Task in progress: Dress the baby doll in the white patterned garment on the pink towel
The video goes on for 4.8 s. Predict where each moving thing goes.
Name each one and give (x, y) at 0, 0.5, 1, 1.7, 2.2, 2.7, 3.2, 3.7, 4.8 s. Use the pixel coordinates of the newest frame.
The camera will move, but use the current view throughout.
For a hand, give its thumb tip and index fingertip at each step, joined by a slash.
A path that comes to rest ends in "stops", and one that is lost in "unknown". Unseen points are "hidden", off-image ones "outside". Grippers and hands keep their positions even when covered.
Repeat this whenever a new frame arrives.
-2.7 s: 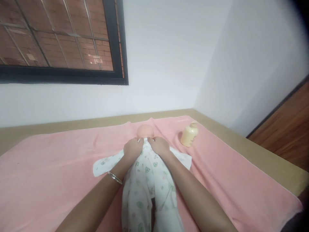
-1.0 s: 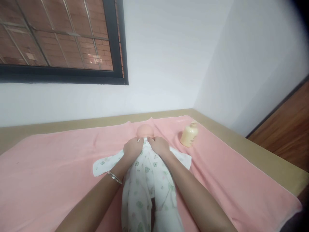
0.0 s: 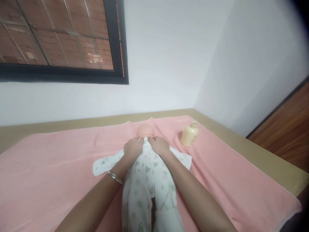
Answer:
right hand: (149, 137)/(152, 144) (149, 137)/(153, 144) (149, 137)/(152, 143) (149, 137)/(152, 144) (147, 145)/(149, 147) (146, 143)/(149, 145) (144, 145)/(149, 144) (145, 147)/(148, 146) (150, 141)/(152, 145)

